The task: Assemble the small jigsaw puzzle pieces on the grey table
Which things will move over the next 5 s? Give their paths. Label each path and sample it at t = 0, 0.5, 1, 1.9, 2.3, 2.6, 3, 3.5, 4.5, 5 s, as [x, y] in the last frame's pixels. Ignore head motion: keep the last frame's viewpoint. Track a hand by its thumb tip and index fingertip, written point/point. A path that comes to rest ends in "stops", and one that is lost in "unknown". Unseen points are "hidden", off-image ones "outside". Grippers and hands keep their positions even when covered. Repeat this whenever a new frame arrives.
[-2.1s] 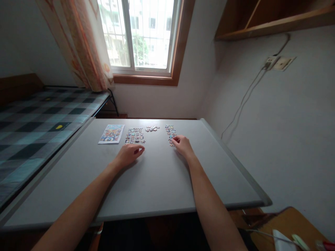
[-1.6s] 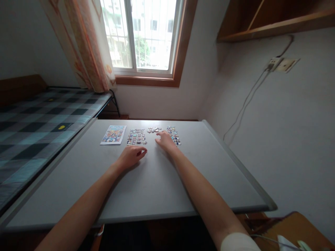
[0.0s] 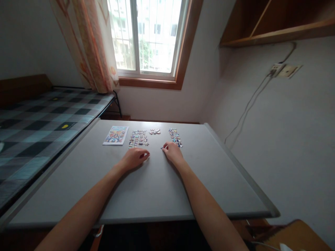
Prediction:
small dark blue jigsaw piece: [162, 149] [157, 152] [157, 152] [150, 152] stops
right hand: [163, 149]/[163, 148] [157, 154]/[158, 152] [157, 154]/[159, 153] [150, 152]/[151, 153] [151, 151]/[151, 151] [151, 152]/[150, 151] [150, 153]/[150, 149] stops

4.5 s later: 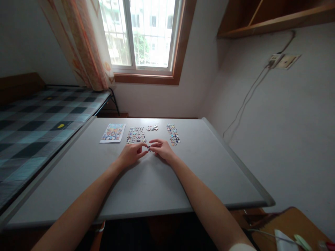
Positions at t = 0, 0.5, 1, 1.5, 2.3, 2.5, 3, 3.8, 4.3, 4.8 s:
left hand: [147, 152]/[147, 148] [147, 151]/[147, 150] [147, 151]/[149, 148] [148, 152]/[148, 150] [147, 152]/[147, 151] [147, 152]/[148, 151] [147, 152]/[148, 151] [144, 150]/[145, 148] [144, 150]/[145, 147] [143, 150]/[138, 153]

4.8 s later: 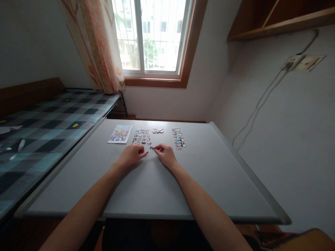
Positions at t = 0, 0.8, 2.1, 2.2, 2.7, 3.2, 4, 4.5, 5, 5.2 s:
small dark blue jigsaw piece: [151, 148] [151, 150] [144, 147] [145, 147] [143, 147] [143, 147] hidden hidden hidden hidden
small yellowish multicoloured jigsaw piece: hidden hidden hidden hidden hidden hidden [161, 133] [161, 134] [159, 138] [160, 145]
left hand: [147, 152]/[143, 155] [149, 152]/[149, 149] [142, 148]/[143, 147] [143, 148]/[143, 147] [143, 147]/[143, 146] [151, 156]/[152, 155] stops
right hand: [154, 149]/[154, 150] [153, 152]/[152, 152] [155, 150]/[152, 150] [155, 150]/[152, 149] [156, 150]/[152, 149] [157, 150]/[155, 145] [161, 133]/[162, 132] [161, 133]/[163, 133] [160, 138]/[161, 138] [160, 144]/[162, 144]

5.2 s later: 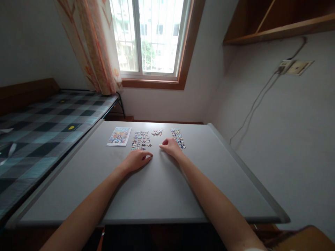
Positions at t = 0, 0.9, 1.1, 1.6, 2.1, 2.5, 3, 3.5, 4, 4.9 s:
small yellowish multicoloured jigsaw piece: [160, 146] [153, 154] [154, 152] [155, 152] [154, 152] stops
left hand: [151, 158]/[153, 157] [152, 156]/[151, 156] [152, 157]/[152, 152] [152, 156]/[153, 152] [151, 155]/[153, 152] [150, 153]/[152, 151] [149, 154]/[151, 152] stops
right hand: [160, 146]/[162, 146] [153, 155]/[153, 152] [154, 154]/[153, 148] [156, 152]/[155, 145] [155, 152]/[154, 147] [155, 151]/[155, 151] [155, 151]/[156, 153] [155, 151]/[155, 153] [156, 153]/[154, 152] [155, 154]/[154, 155]

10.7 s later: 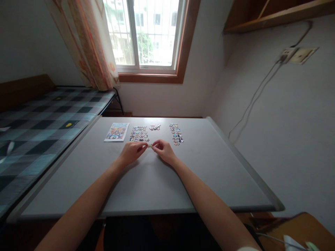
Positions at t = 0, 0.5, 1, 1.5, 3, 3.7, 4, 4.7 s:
small yellowish multicoloured jigsaw piece: [150, 146] [150, 146] [150, 146] [150, 146] [159, 132] [181, 125] stops
right hand: [152, 148]/[152, 147] [152, 148]/[153, 148] [152, 148]/[152, 147] [152, 148]/[153, 147] [160, 132]/[161, 134] [181, 125]/[182, 126] [182, 125]/[184, 125] [182, 132]/[184, 134]

